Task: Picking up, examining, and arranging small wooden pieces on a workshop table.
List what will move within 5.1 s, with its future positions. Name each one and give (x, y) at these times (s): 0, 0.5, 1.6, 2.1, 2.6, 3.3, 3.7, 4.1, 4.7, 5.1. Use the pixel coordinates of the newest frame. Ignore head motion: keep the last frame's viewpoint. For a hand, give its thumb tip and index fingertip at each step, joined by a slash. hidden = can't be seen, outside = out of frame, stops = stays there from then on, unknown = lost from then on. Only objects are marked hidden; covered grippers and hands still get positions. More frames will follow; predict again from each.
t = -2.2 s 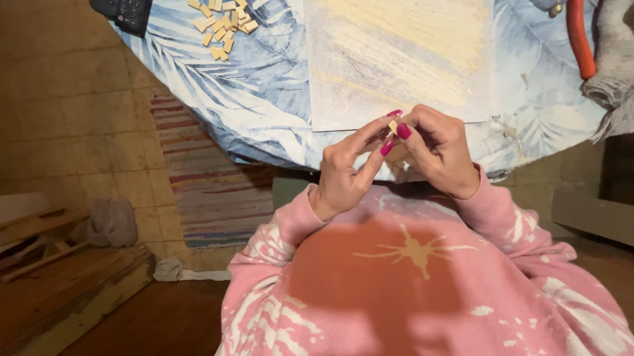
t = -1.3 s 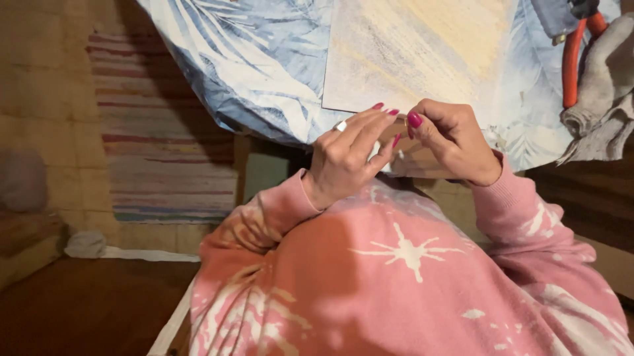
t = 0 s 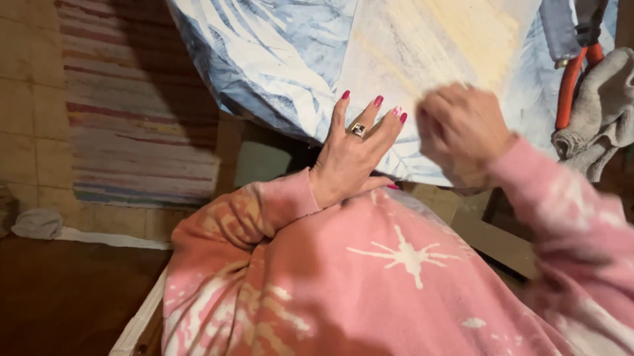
small rectangular wooden piece: hidden hidden (431, 132) (427, 142) (423, 152) (416, 140) hidden hidden hidden hidden
left hand: (386, 184)/(400, 117) (385, 186)/(402, 119) (412, 147)/(433, 122) (413, 160)/(441, 126) (409, 161)/(428, 135) (401, 155)/(410, 124) (398, 177)/(403, 120) (397, 182)/(400, 124) stops
right hand: (423, 107)/(422, 104) (419, 94)/(419, 92) (437, 129)/(426, 136) (428, 141)/(423, 144) (429, 140)/(427, 152) (424, 137)/(421, 150) (439, 122)/(437, 115) (390, 51)/(397, 51) (387, 51)/(399, 56) (400, 75)/(409, 77)

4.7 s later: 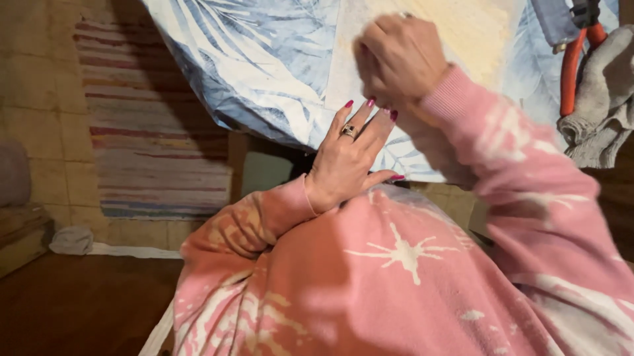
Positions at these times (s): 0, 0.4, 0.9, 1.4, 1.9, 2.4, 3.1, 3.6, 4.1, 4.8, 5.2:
small rectangular wooden piece: hidden hidden hidden (418, 127) (420, 126) (417, 126) (408, 102) (401, 85) (396, 88) (402, 111) (402, 120)
left hand: (394, 176)/(387, 119) (395, 177)/(388, 122) (400, 168)/(396, 116) (400, 142)/(418, 114) (402, 145)/(419, 116) (404, 148)/(415, 123) (406, 141)/(410, 121) (375, 124)/(376, 103) (378, 129)/(379, 96) (391, 138)/(398, 99) (388, 140)/(399, 100)
right hand: (367, 53)/(379, 57) (383, 74)/(393, 75) (432, 128)/(435, 130) (425, 129)/(414, 125) (426, 129)/(413, 131) (422, 127)/(411, 138) (412, 129)/(406, 130) (427, 108)/(429, 92) (400, 98)/(407, 88) (404, 124)/(420, 105) (427, 116)/(418, 108)

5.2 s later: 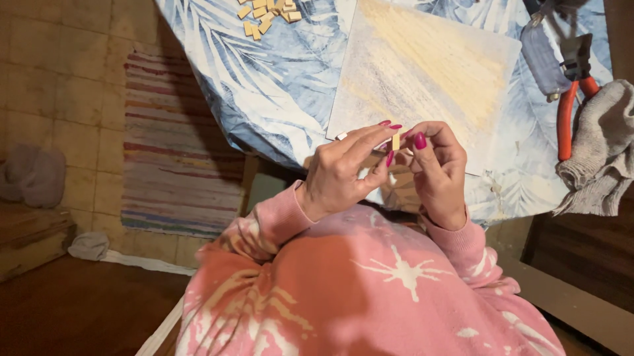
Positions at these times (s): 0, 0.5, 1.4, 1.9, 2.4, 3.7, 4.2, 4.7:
small rectangular wooden piece: (395, 142) (396, 143) (405, 145) (405, 146) (395, 158) stops
left hand: (383, 160)/(393, 125) (383, 158)/(392, 129) (386, 161)/(392, 137) (390, 160)/(393, 140) (390, 168)/(397, 143) (387, 165)/(394, 141) stops
right hand: (420, 141)/(413, 134) (397, 155)/(392, 150) (414, 145)/(408, 142) (414, 144)/(405, 148) (403, 153)/(394, 155) (406, 156)/(391, 158) (391, 170)/(387, 159) (401, 157)/(390, 161)

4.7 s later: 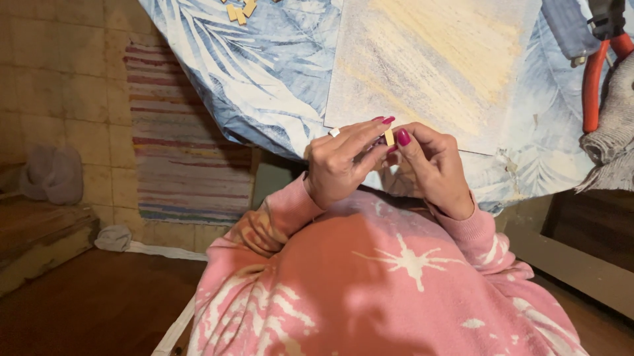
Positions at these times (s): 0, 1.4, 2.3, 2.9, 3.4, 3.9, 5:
small rectangular wooden piece: (389, 137) (391, 143) hidden hidden (389, 122) (390, 123) (394, 136)
left hand: (386, 145)/(387, 120) (380, 155)/(394, 121) (375, 180)/(368, 135) (368, 188)/(363, 133) (376, 148)/(382, 107) (379, 138)/(390, 107) (387, 152)/(402, 113)
right hand: (400, 139)/(389, 143) (408, 133)/(393, 139) (372, 105)/(365, 98) (410, 128)/(402, 118) (401, 120)/(395, 126) (406, 129)/(396, 126) (402, 140)/(384, 146)

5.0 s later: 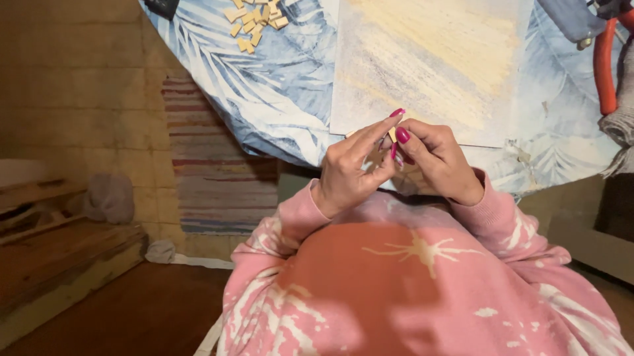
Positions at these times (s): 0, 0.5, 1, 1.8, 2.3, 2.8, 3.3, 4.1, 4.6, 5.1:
small rectangular wooden piece: (393, 134) hidden hidden hidden (394, 139) (422, 131) (417, 128) (248, 28) outside outside
left hand: (388, 150)/(394, 112) (380, 164)/(382, 128) (390, 182)/(384, 131) (388, 189)/(384, 136) (395, 168)/(385, 120) (399, 153)/(406, 118) (398, 151)/(403, 116) (301, 41)/(288, 29) outside unknown
right hand: (402, 138)/(388, 146) (405, 140)/(402, 142) (417, 127)/(422, 123) (370, 102)/(382, 102) (417, 136)/(417, 140) (412, 138)/(407, 138) (412, 137)/(406, 141) (392, 137)/(391, 129) stops

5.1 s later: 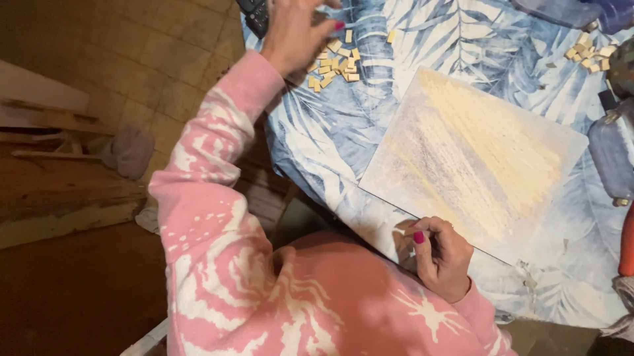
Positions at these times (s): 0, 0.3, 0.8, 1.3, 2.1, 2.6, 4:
small rectangular wooden piece: (349, 36) (342, 30) hidden hidden hidden (440, 189) (427, 209)
right hand: (419, 231)/(420, 227) (418, 228)/(418, 222) (449, 199)/(430, 187) (457, 191)/(439, 187) (441, 193)/(433, 187) (455, 197)/(433, 180) (442, 217)/(426, 216)

